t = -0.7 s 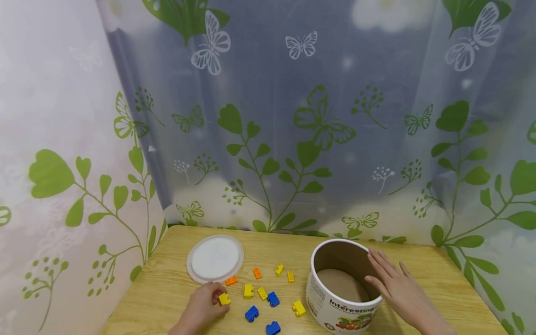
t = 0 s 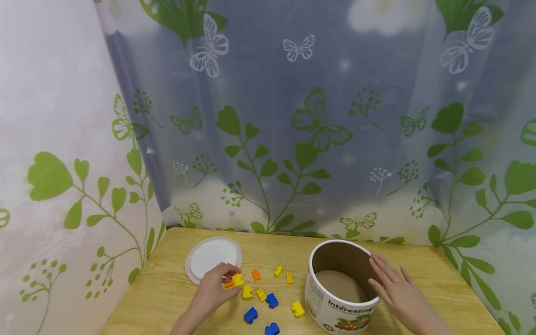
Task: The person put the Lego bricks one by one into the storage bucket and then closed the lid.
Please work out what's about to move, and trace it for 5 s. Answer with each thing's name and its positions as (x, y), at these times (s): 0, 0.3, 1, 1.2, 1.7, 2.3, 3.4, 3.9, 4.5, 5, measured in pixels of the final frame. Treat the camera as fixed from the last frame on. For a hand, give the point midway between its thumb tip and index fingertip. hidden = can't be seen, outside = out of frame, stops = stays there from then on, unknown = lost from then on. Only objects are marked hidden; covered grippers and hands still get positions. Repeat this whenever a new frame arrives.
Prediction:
yellow Lego brick: (238, 279) (251, 268) (283, 253) (294, 251) (323, 251) (342, 257) (357, 300) stops
left hand: (244, 275) (256, 265) (287, 249) (297, 248) (325, 248) (342, 255) (340, 243) (309, 235) (266, 239) (242, 260)

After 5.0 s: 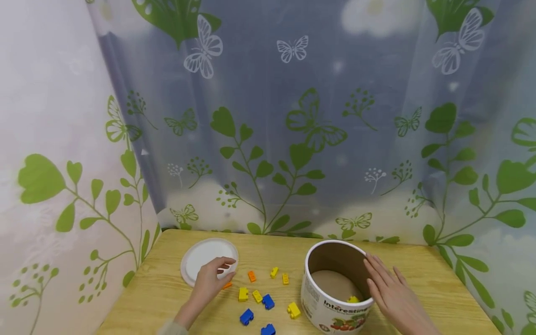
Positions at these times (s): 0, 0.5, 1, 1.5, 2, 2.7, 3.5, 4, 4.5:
orange Lego brick: (227, 285) (226, 283) (227, 288) (226, 294) (234, 281) (254, 261) (286, 250) (314, 252) (332, 254)
left hand: (238, 262) (234, 277) (234, 284) (233, 289) (241, 277) (260, 257) (290, 246) (316, 248) (332, 252)

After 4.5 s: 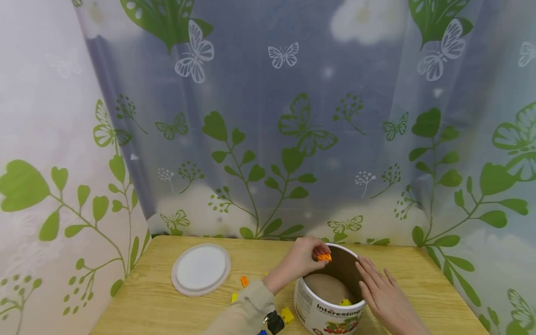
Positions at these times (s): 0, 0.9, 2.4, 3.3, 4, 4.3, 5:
orange Lego brick: (245, 281) (245, 281) (245, 281) (245, 281) (244, 281) (244, 279) (249, 265)
left hand: (325, 254) (327, 258) (288, 240) (253, 260) (249, 276) (250, 275) (253, 260)

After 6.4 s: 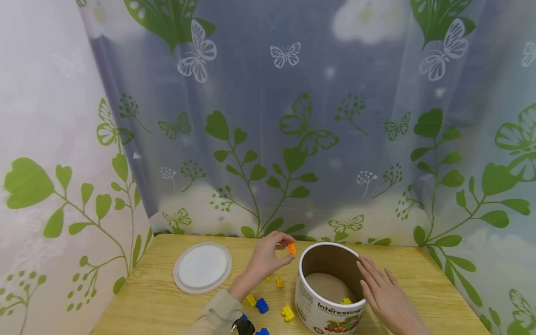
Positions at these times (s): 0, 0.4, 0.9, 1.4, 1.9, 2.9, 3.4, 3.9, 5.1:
orange Lego brick: (291, 248) (315, 251) (327, 259) (325, 262) (325, 275) stops
yellow Lego brick: (238, 299) (238, 299) (238, 299) (238, 299) (238, 299) (238, 299) (238, 299) (238, 299) (239, 287)
left hand: (294, 245) (315, 247) (327, 255) (326, 258) (326, 248) (289, 239) (265, 248) (249, 274) (245, 282)

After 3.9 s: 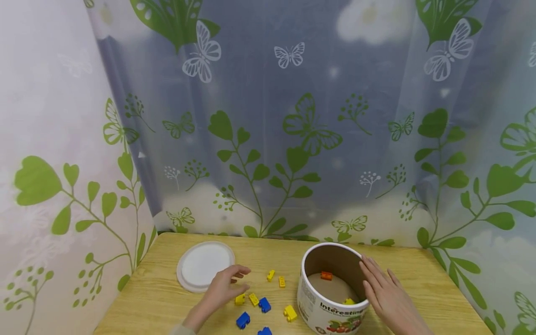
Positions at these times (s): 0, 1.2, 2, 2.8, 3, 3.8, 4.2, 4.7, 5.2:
yellow Lego brick: (240, 299) (242, 285) (244, 267) (273, 255) (282, 253) (321, 256) (330, 259) (329, 263) (328, 284)
left hand: (252, 273) (248, 281) (251, 263) (277, 251) (286, 250) (322, 254) (332, 257) (330, 259) (330, 249)

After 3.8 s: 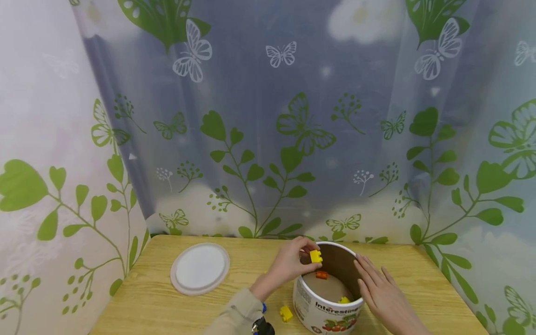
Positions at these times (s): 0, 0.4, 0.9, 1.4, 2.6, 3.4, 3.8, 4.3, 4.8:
yellow Lego brick: (316, 256) (325, 259) (323, 262) (323, 283) stops
narrow yellow Lego brick: (249, 300) (249, 300) (249, 300) (249, 300) (249, 300) (249, 300) (249, 301) (247, 294) (248, 278)
left hand: (317, 253) (326, 256) (325, 259) (324, 248) (276, 250) (256, 286) (253, 298) (254, 289) (255, 273)

